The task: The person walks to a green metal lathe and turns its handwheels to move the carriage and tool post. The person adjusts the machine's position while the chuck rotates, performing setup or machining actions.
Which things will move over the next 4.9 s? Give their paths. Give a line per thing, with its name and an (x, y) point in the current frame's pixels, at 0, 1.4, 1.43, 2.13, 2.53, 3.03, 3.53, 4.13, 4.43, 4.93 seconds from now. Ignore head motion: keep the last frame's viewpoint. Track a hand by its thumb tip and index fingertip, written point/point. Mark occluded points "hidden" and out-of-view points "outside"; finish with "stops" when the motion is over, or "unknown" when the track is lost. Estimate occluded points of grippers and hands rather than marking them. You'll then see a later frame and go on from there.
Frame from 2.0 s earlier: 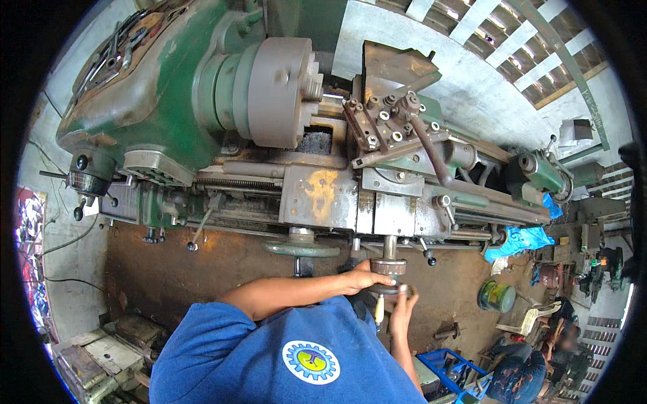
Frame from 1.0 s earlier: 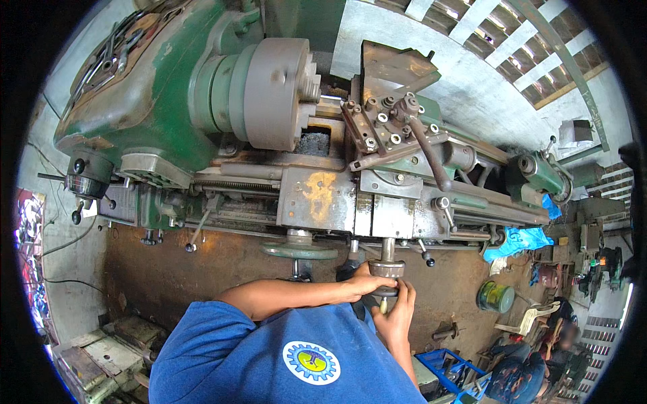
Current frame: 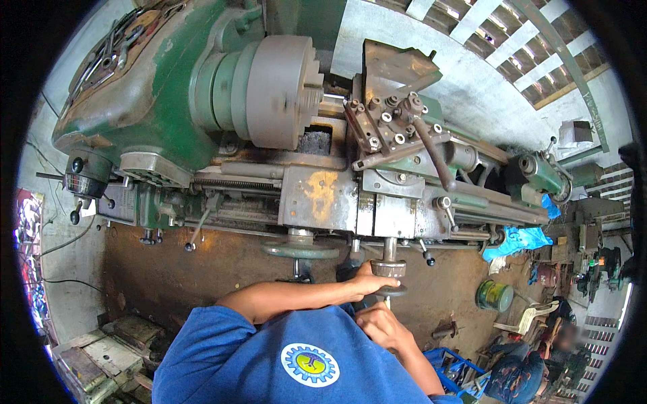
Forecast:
left hand: (399, 284)/(395, 270) (320, 254)/(297, 256) (320, 254)/(297, 255) (320, 250)/(298, 251) stops
right hand: (359, 326)/(366, 326) (384, 271)/(390, 264) (385, 270)/(391, 263) (387, 263)/(392, 255) stops

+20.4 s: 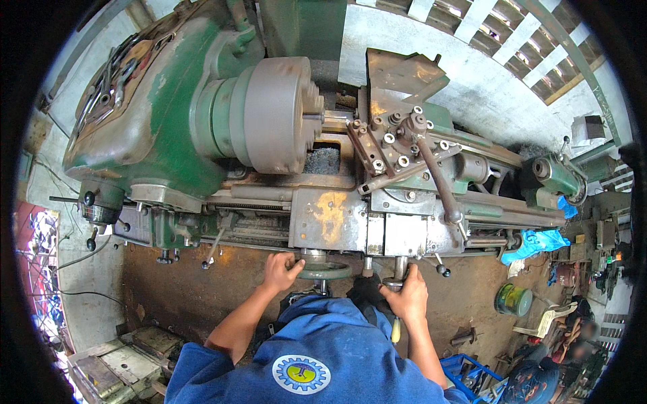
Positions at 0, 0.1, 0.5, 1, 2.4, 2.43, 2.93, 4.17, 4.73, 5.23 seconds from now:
left hand: (304, 262)/(290, 268) (304, 262)/(289, 268) (303, 263)/(288, 269) (302, 264)/(289, 270) (298, 273)/(288, 276) (298, 273)/(288, 276) (296, 273)/(288, 274) (297, 272)/(289, 273) (292, 265)/(286, 268) (290, 261)/(282, 266)
right hand: (383, 287)/(409, 272) (383, 287)/(409, 271) (383, 288)/(409, 270) (383, 289)/(410, 271) (384, 296)/(409, 278) (383, 296)/(409, 278) (384, 294)/(409, 274) (410, 282)/(410, 281) (401, 278)/(404, 283) (400, 272)/(401, 279)

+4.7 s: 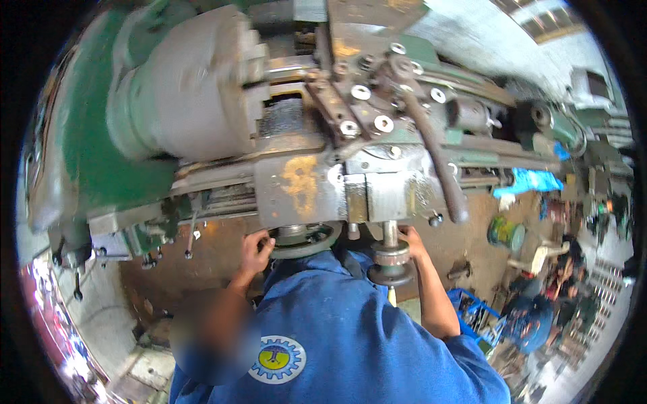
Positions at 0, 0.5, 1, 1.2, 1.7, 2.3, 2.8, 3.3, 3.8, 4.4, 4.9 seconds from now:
left hand: (272, 239)/(267, 242) (269, 235)/(263, 240) (300, 241)/(285, 249) (287, 239)/(272, 249) (293, 239)/(277, 250) (287, 238)/(271, 249) (283, 241)/(269, 249) (281, 237)/(265, 245) (282, 238)/(269, 244) (282, 238)/(268, 244) (268, 233)/(266, 244)
right hand: (391, 228)/(395, 232) (389, 224)/(391, 230) (402, 215)/(406, 223) (401, 215)/(407, 221) (400, 219)/(403, 225) (400, 219)/(402, 225) (400, 220)/(404, 224) (400, 220)/(404, 224) (393, 239)/(394, 230) (394, 236)/(395, 228) (403, 213)/(408, 222)

